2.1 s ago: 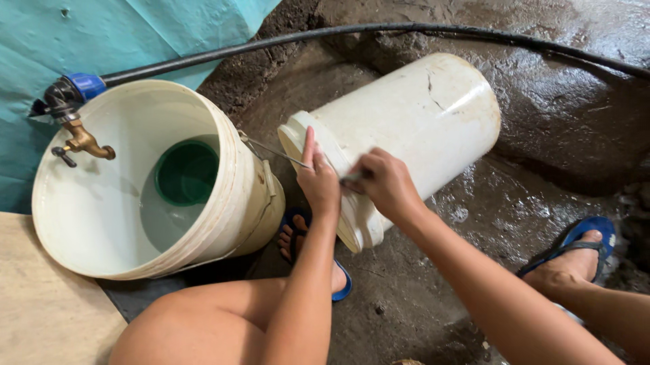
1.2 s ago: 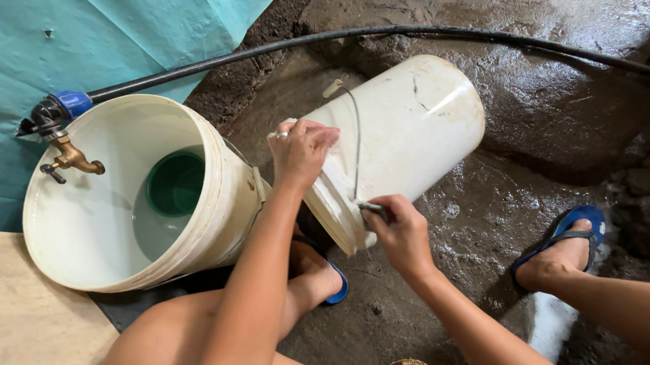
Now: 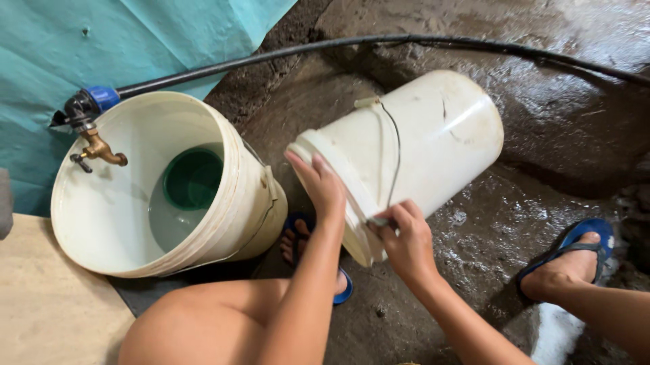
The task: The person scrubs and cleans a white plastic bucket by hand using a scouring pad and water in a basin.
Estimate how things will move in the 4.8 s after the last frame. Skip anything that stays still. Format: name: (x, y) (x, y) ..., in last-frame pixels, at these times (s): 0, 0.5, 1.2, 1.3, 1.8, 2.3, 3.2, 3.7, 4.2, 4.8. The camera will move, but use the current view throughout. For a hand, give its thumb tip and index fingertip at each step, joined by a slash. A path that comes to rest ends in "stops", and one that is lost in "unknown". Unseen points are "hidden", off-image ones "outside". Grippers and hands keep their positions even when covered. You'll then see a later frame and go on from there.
white plastic bucket with wire handle: (398, 157) (404, 175) (368, 149) (371, 151) (372, 154) (377, 150) (378, 155) (362, 177) (365, 173) (364, 171)
small green scouring pad: (378, 222) (422, 228) (427, 219) (428, 222) hidden hidden (442, 217) (448, 214) stops
left hand: (315, 153)/(283, 150) (317, 153)/(328, 158) (305, 192)/(320, 182) (310, 190)/(325, 179) (349, 173)/(337, 153) (332, 173)/(332, 152) (358, 175)/(346, 189) (379, 195)/(369, 200) (396, 196)/(381, 210) (388, 198)/(375, 214)
right hand: (382, 223)/(382, 220) (419, 228)/(416, 229) (428, 222)/(428, 210) (426, 228)/(431, 210) (388, 227)/(389, 203) (393, 227)/(395, 204) (439, 222)/(447, 205) (452, 218)/(447, 208) (458, 223)/(448, 210) (447, 214)/(446, 212)

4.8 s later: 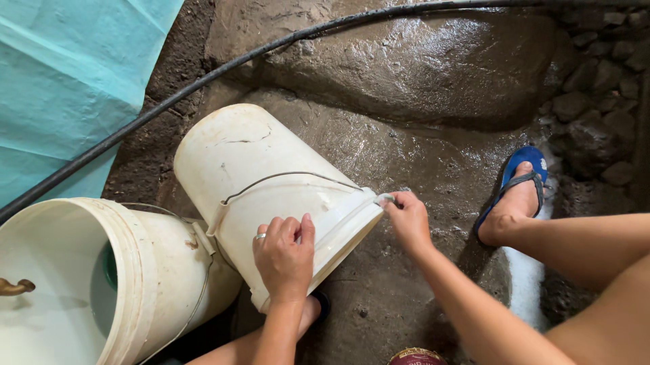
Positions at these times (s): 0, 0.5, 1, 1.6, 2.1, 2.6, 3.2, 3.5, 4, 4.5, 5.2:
white plastic bucket with wire handle: (274, 201) (272, 201) (267, 209) (267, 208) (266, 211) (262, 209) (262, 207) (271, 206) (278, 204) (280, 201) (277, 199)
small green scouring pad: (386, 200) (373, 210) (372, 198) (373, 195) (331, 237) (367, 206) (337, 237) (383, 207) (371, 213) (384, 203) (382, 215)
right hand: (382, 199)/(382, 196) (378, 208)/(369, 208) (380, 197)/(368, 192) (379, 196)/(366, 188) (341, 234)/(333, 232) (360, 209)/(359, 203) (337, 238)/(341, 234) (381, 205)/(380, 207) (376, 214)/(367, 214) (382, 207)/(378, 202) (386, 217)/(382, 209)

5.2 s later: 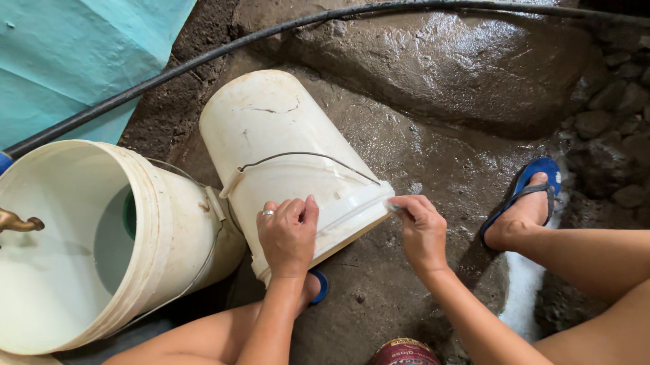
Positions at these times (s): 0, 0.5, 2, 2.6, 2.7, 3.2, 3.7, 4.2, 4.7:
white plastic bucket with wire handle: (291, 174) (290, 174) (288, 177) (278, 184) (280, 186) (298, 158) (274, 178) (270, 179) (265, 174)
small green scouring pad: (394, 207) (394, 203) (393, 194) (370, 196) (331, 227) (391, 164) (375, 186) (338, 211) (348, 200)
left hand: (314, 198)/(306, 220) (313, 198)/(306, 219) (309, 192)/(304, 213) (314, 188)/(310, 207) (315, 186)/(311, 205) (319, 216)/(296, 206) (312, 209)/(296, 198) (308, 191)/(299, 205) (314, 191)/(300, 210)
right hand: (398, 209)/(395, 200) (403, 204)/(394, 197) (398, 197)/(389, 184) (366, 196)/(370, 193) (340, 225)/(341, 217) (389, 162)/(387, 157) (373, 184)/(374, 175) (342, 209)/(345, 202) (344, 203)/(348, 196)

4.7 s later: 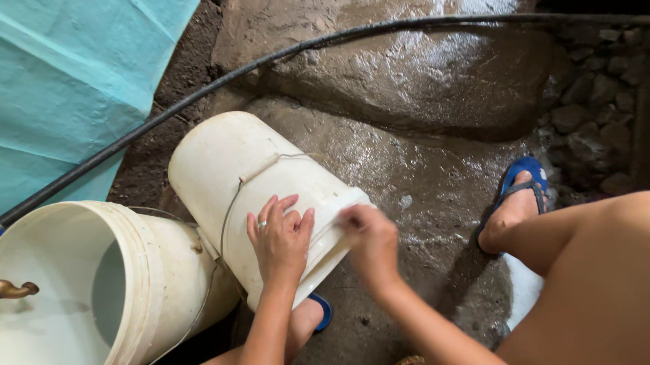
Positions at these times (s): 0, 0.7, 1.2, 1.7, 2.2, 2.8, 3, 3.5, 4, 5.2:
white plastic bucket with wire handle: (266, 205) (269, 212) (272, 209) (267, 208) (274, 217) (280, 229) (282, 227) (276, 226) (274, 227) (275, 232)
small green scouring pad: (345, 221) (366, 202) (372, 199) (361, 203) (370, 190) (389, 218) (387, 226) (384, 214) (380, 214) (376, 220)
left hand: (312, 215)/(301, 235) (311, 219)/(300, 236) (312, 219)/(301, 236) (313, 221)/(303, 238) (320, 222)/(304, 240) (351, 242)/(341, 231) (354, 235)/(343, 226) (351, 228)/(333, 225) (350, 226)/(334, 230) (343, 225)/(333, 240)
right hand: (342, 223)/(345, 217) (364, 203)/(363, 201) (369, 196)/(372, 193) (368, 206)/(360, 200) (368, 190)/(370, 184) (385, 222)/(384, 214) (381, 229)/(381, 221) (382, 218)/(383, 208) (378, 215)/(379, 210) (373, 222)/(375, 220)

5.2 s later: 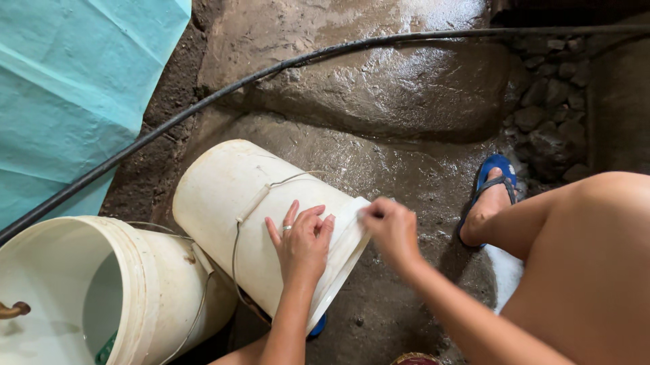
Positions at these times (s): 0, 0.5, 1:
small green scouring pad: (365, 214) (377, 204) (341, 248)
right hand: (363, 215)/(365, 213) (374, 203)/(376, 200) (342, 252)/(344, 248)

